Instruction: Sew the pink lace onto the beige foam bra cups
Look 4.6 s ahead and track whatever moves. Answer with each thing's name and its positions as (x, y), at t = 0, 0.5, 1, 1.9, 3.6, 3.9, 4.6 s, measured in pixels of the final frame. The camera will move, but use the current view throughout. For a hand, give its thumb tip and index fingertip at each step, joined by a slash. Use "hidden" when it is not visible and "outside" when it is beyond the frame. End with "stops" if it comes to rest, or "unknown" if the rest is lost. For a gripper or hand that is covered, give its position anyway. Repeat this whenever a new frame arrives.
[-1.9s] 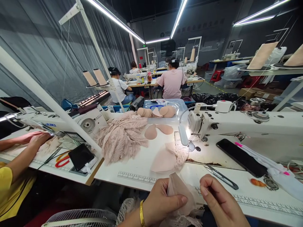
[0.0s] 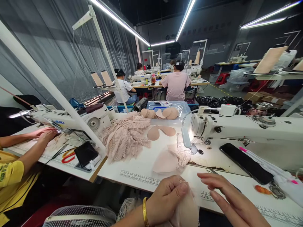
pink lace piece with mesh and bra cup: (185, 208) (185, 208) (183, 210) (188, 212) (189, 213) (189, 212) (190, 206)
left hand: (188, 184)/(188, 198) (194, 195)/(182, 196) (192, 194)/(178, 195) (192, 198)/(189, 195) (196, 200)/(187, 195) (195, 197)/(189, 193) (196, 197)/(192, 197)
right hand: (205, 189)/(198, 181) (192, 202)/(193, 206) (224, 180)/(228, 194) unknown

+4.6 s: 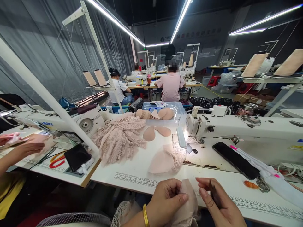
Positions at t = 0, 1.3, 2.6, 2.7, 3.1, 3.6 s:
pink lace piece with mesh and bra cup: (186, 206) (191, 209) (200, 165) (198, 165) (191, 164) (200, 173)
black metal thread snips: hidden hidden (228, 162) (220, 161) (198, 161) (221, 177)
beige foam bra cup with lace attached: (167, 160) (167, 160) (155, 143) stops
left hand: (192, 197)/(188, 197) (192, 201)/(196, 189) (184, 151)/(180, 149) unknown

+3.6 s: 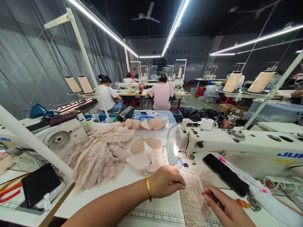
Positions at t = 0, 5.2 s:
pink lace piece with mesh and bra cup: (193, 195) (186, 179)
left hand: (186, 188)/(185, 189) (173, 164)/(171, 167)
right hand: (205, 196)/(201, 195) (182, 163)/(180, 164)

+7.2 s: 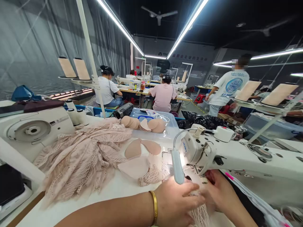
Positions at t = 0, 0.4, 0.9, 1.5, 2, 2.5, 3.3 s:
pink lace piece with mesh and bra cup: (197, 201) (178, 203) (173, 198) (171, 196) (172, 196) (165, 196) (168, 195)
left hand: (191, 214)/(196, 200) (164, 213)/(164, 211) (165, 198)/(167, 195) (169, 185)/(171, 187) (171, 189)/(169, 183) (168, 183)/(167, 177) (166, 181)/(167, 185)
right hand: (200, 175)/(199, 173) (211, 191)/(205, 188) (191, 196)/(186, 203) (189, 194)/(184, 198) (188, 192)/(182, 196) (186, 189)/(181, 191) (187, 190)/(179, 186)

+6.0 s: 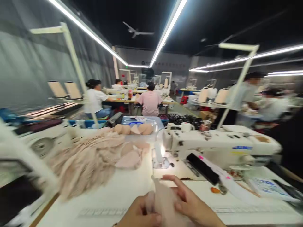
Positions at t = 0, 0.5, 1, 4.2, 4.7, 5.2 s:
pink lace piece with mesh and bra cup: (165, 203) (162, 212) (162, 215) (164, 175) stops
left hand: (160, 222)/(163, 217) outside/(169, 212) outside (154, 173)/(156, 172) unknown
right hand: (175, 206)/(161, 180) (173, 192)/(169, 180) (172, 199)/(166, 187) (172, 169)/(169, 167) (172, 166)/(173, 168) (173, 167)/(171, 166)

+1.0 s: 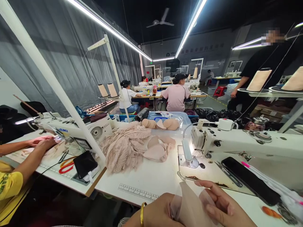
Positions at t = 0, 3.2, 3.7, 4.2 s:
pink lace piece with mesh and bra cup: (192, 207) (192, 169) stops
left hand: outside/(200, 224) (181, 165)/(183, 164) unknown
right hand: (204, 195)/(195, 182) (202, 166)/(199, 163) (203, 162)/(203, 164) (204, 164)/(202, 162)

